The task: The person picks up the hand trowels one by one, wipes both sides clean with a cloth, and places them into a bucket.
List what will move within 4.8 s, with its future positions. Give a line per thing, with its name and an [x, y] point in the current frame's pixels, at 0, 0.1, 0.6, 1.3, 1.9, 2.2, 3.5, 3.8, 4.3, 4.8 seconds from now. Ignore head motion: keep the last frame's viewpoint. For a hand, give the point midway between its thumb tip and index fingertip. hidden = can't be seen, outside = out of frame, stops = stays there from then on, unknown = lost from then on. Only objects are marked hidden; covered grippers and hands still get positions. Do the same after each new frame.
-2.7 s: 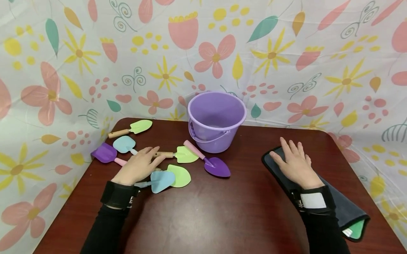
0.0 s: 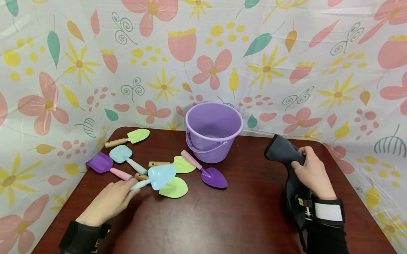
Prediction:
light blue pointed trowel: [151, 181] [153, 175] [181, 146] [205, 132] [208, 133] [208, 137] [221, 137] [218, 135] [216, 133] [209, 137]
dark gray cloth: [294, 180] [293, 175] [277, 154] [239, 129] [240, 126] [235, 129] [242, 129] [248, 125] [245, 125] [232, 130]
left hand: [144, 190] [147, 183] [174, 157] [201, 142] [204, 143] [209, 143] [216, 145] [212, 143] stops
right hand: [302, 156] [302, 150] [295, 129] [244, 127] [244, 130] [240, 133] [250, 129] [258, 128] [251, 130] [234, 134]

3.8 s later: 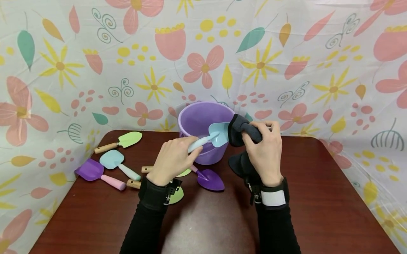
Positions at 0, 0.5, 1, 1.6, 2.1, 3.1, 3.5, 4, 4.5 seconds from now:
light blue pointed trowel: [212, 137] [210, 136] [202, 140] [208, 145] [216, 139] [214, 137] [205, 140] [207, 138] [214, 136]
dark gray cloth: [240, 139] [235, 141] [224, 142] [226, 141] [236, 141] [236, 139] [226, 141] [226, 143] [235, 141]
left hand: [206, 145] [205, 144] [207, 143] [214, 148] [212, 147] [209, 146] stops
right hand: [253, 128] [246, 130] [229, 135] [234, 132] [247, 128] [249, 129] [232, 136] [234, 135] [247, 131]

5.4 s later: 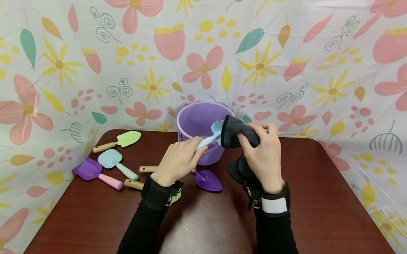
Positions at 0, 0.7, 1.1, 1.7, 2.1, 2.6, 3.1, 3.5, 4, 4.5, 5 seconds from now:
light blue pointed trowel: [214, 137] [215, 145] [219, 143] [219, 136] [218, 134] [222, 134] [222, 136] [218, 136] [216, 138] [215, 139] [209, 132]
dark gray cloth: [236, 139] [231, 144] [241, 142] [259, 141] [244, 155] [230, 162] [228, 160] [232, 158] [237, 155] [246, 150] [247, 148]
left hand: [211, 146] [215, 151] [215, 152] [214, 146] [215, 145] [218, 146] [219, 147] [216, 146] [214, 148] [213, 149] [206, 146]
right hand: [248, 131] [243, 133] [257, 131] [277, 125] [264, 126] [240, 129] [239, 129] [244, 127] [252, 125] [268, 121] [270, 120]

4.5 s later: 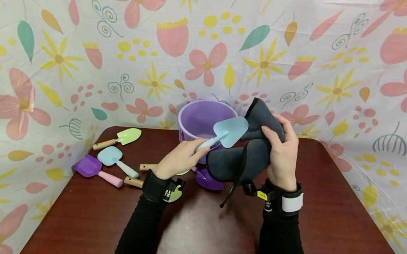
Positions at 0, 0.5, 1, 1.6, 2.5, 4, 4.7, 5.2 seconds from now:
light blue pointed trowel: [218, 138] [212, 131] [218, 132] [224, 143] [222, 143] [216, 133] [227, 144] [222, 145]
dark gray cloth: [251, 150] [250, 147] [236, 155] [233, 162] [267, 164] [241, 165] [236, 163] [232, 159]
right hand: [274, 121] [275, 119] [256, 123] [255, 124] [276, 120] [241, 129] [249, 122] [250, 123]

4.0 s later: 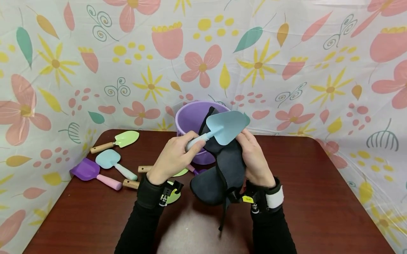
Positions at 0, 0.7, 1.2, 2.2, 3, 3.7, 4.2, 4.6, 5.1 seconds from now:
light blue pointed trowel: [212, 133] [222, 144] [218, 145] [201, 120] [198, 121] [197, 131] [193, 135] [191, 134] [187, 133]
dark gray cloth: hidden hidden hidden [242, 144] [264, 159] [251, 162] [254, 165] [255, 169] [255, 169]
left hand: [208, 145] [213, 156] [209, 155] [196, 125] [200, 120] [199, 126] [198, 130] unknown
right hand: [236, 129] [244, 122] [245, 123] [267, 112] [266, 124] [251, 138] stops

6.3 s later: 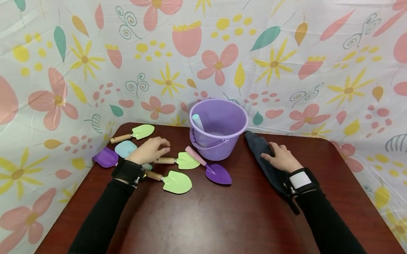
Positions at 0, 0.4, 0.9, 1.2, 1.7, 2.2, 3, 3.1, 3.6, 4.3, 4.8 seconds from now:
dark gray cloth: [269, 167] [268, 168] [267, 169] [270, 164] [279, 153] [289, 144] [281, 138] [271, 139] [230, 150] [215, 145] [230, 137]
green shovel-shaped trowel with wooden handle: [177, 161] [177, 161] [175, 163] [172, 161] [166, 159] [181, 159] [200, 151] [201, 153] [191, 153] [190, 152] [203, 148]
left hand: [175, 148] [179, 161] [179, 167] [177, 165] [171, 161] [183, 163] [202, 157] [204, 157] [206, 155] stops
right hand: [272, 149] [269, 153] [269, 152] [275, 149] [284, 142] [286, 146] [271, 147] [267, 143] [240, 150] [237, 151] [256, 148]

